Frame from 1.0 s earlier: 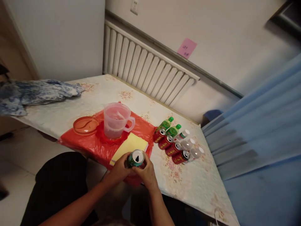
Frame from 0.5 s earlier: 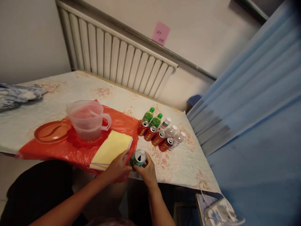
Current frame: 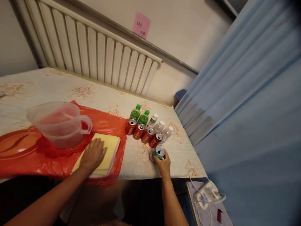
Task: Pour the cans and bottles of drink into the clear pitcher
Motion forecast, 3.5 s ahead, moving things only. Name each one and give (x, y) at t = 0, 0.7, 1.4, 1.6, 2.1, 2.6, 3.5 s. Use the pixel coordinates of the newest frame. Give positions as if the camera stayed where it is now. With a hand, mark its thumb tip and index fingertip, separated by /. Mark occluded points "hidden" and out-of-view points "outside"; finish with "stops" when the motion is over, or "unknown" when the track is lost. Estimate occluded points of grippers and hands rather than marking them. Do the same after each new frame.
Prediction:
green drink can: (159, 155) (163, 149) stops
right hand: (155, 156)/(160, 148) (161, 149)/(165, 144) (159, 153)/(164, 149) (159, 153)/(164, 148) (160, 153)/(164, 148) (160, 152)/(164, 147) (161, 152)/(166, 146)

